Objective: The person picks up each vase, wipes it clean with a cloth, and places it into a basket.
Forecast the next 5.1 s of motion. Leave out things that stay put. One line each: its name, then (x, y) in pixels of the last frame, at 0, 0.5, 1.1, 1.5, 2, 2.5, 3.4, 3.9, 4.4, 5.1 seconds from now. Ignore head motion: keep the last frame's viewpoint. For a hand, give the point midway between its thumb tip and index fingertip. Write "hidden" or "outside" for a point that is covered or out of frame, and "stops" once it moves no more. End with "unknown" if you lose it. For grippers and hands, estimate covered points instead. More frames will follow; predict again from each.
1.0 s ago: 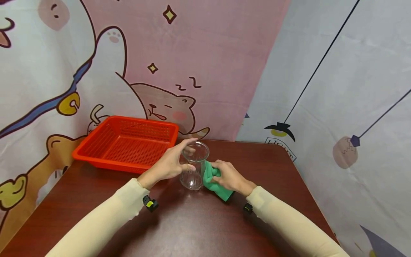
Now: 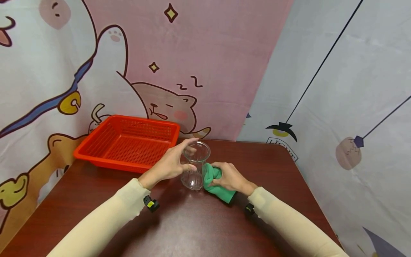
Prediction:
green cloth: (217, 183) (215, 176) (216, 165) (216, 165) (216, 165) (216, 165) (215, 168) (215, 174) (216, 180) (217, 185)
right hand: (213, 175) (211, 165) (214, 152) (213, 152) (213, 153) (213, 154) (211, 160) (210, 167) (210, 172) (212, 184)

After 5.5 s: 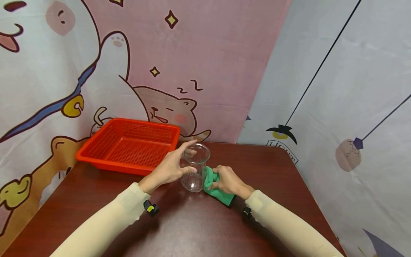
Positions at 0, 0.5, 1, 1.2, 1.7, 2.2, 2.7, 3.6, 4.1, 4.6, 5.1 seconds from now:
green cloth: (217, 187) (217, 187) (216, 185) (216, 182) (215, 177) (215, 172) (218, 168) (217, 168) (216, 169) (215, 171) (216, 177)
right hand: (212, 184) (211, 183) (210, 178) (210, 174) (209, 169) (209, 165) (213, 158) (212, 158) (210, 161) (209, 165) (210, 172)

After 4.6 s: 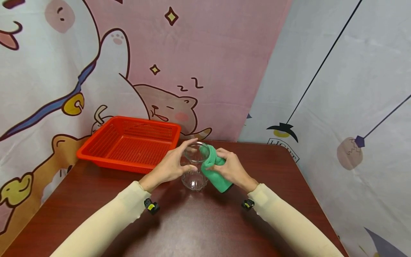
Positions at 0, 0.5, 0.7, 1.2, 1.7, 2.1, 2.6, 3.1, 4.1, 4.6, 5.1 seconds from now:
green cloth: (216, 170) (216, 176) (216, 178) (217, 182) (218, 184) (217, 184) (217, 183) (217, 177) (218, 162) (218, 164) (225, 172)
right hand: (210, 163) (210, 170) (210, 175) (212, 182) (212, 184) (212, 184) (211, 181) (210, 171) (213, 153) (214, 154) (222, 164)

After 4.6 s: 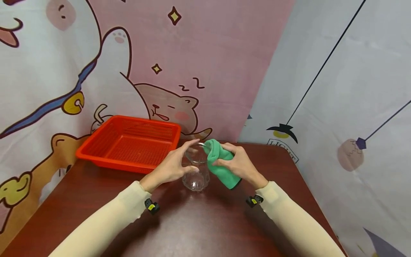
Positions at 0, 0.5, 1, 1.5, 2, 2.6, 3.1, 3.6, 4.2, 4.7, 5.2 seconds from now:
clear glass vase: (196, 168) (197, 168) (197, 168) (197, 168) (197, 167) (198, 167) (198, 168) (196, 172) (188, 179) (181, 183) (174, 186)
green cloth: (222, 165) (227, 173) (244, 184) (264, 189) (267, 195) (268, 195) (272, 192) stops
left hand: (202, 155) (203, 155) (203, 156) (203, 155) (203, 155) (203, 155) (203, 158) (202, 164) (193, 173) (187, 177) (180, 179)
right hand: (216, 155) (223, 165) (243, 173) (267, 178) (272, 191) (274, 180) (250, 159) (230, 154) (216, 154) (206, 155) (186, 152)

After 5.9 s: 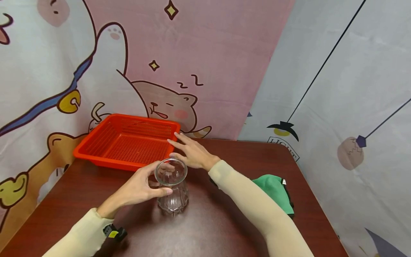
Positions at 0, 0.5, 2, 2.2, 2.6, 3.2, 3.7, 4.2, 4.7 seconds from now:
clear glass vase: (172, 187) (173, 187) (175, 189) (174, 189) (171, 185) (159, 169) (147, 149) (140, 136) (141, 125)
left hand: (178, 180) (181, 184) (182, 186) (182, 186) (177, 180) (166, 166) (153, 146) (145, 134) (147, 128)

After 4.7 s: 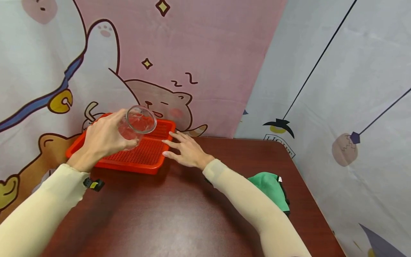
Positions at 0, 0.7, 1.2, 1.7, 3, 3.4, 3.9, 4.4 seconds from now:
clear glass vase: (134, 124) (138, 125) (138, 130) (138, 137) (139, 146) stops
left hand: (141, 128) (142, 126) (145, 132) (144, 139) (141, 143) (140, 143) (141, 140) (152, 137)

